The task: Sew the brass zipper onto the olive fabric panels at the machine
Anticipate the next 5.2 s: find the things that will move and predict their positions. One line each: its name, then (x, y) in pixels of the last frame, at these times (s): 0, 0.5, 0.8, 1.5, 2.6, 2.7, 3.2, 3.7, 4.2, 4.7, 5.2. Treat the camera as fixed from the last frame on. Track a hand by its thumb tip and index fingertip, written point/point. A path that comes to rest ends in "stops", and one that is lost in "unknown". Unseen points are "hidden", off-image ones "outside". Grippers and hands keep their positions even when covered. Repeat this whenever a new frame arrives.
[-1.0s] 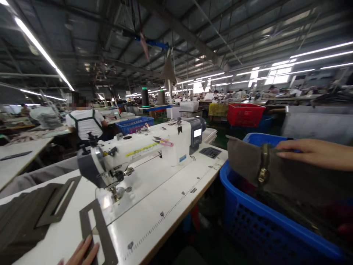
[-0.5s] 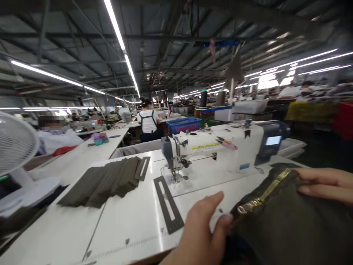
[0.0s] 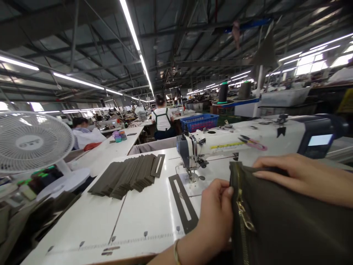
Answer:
olive fabric panel with brass zipper: (284, 221) (237, 212) (239, 208) (237, 215) (231, 205) (234, 206) (235, 207) (232, 206) (227, 206) (221, 200) (225, 212)
olive slotted zipper facing: (183, 202) (183, 202) (183, 202) (183, 202) (183, 202) (183, 202) (183, 202) (183, 202) (183, 202) (189, 209) (207, 217)
left hand: (226, 191)/(234, 194) (218, 231)/(211, 189) (222, 233)/(208, 187) (222, 233)/(207, 186) (224, 226)/(207, 187) (224, 227)/(207, 185) (223, 229)/(205, 181) (223, 229)/(205, 182) (194, 258)/(190, 215) (176, 207)/(185, 199) (191, 189)/(197, 188)
right hand: (244, 175)/(247, 180) (213, 178)/(219, 180) unknown

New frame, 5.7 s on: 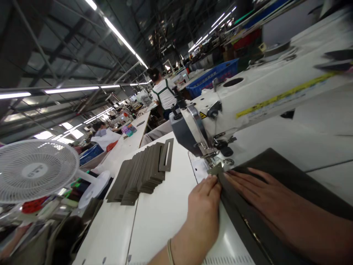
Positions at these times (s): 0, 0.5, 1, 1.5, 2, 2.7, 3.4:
olive fabric panel with brass zipper: (279, 210) (276, 198) (275, 200) (279, 208) (274, 205) (252, 178) (256, 183)
olive slotted zipper facing: (244, 222) (230, 206) (224, 204) (240, 214) (241, 212) (230, 191) (230, 193)
left hand: (219, 191)/(224, 184) (213, 190)/(222, 178) (212, 192)/(221, 179) (217, 195)/(225, 185) (225, 197)/(226, 187) (217, 176)/(219, 173) (216, 178)/(218, 173)
right hand: (246, 200)/(220, 182) (231, 203)/(218, 178) (229, 207)/(216, 178) (246, 200)/(220, 179) (247, 206)/(222, 189) (237, 187)/(212, 172) (238, 183)/(212, 167)

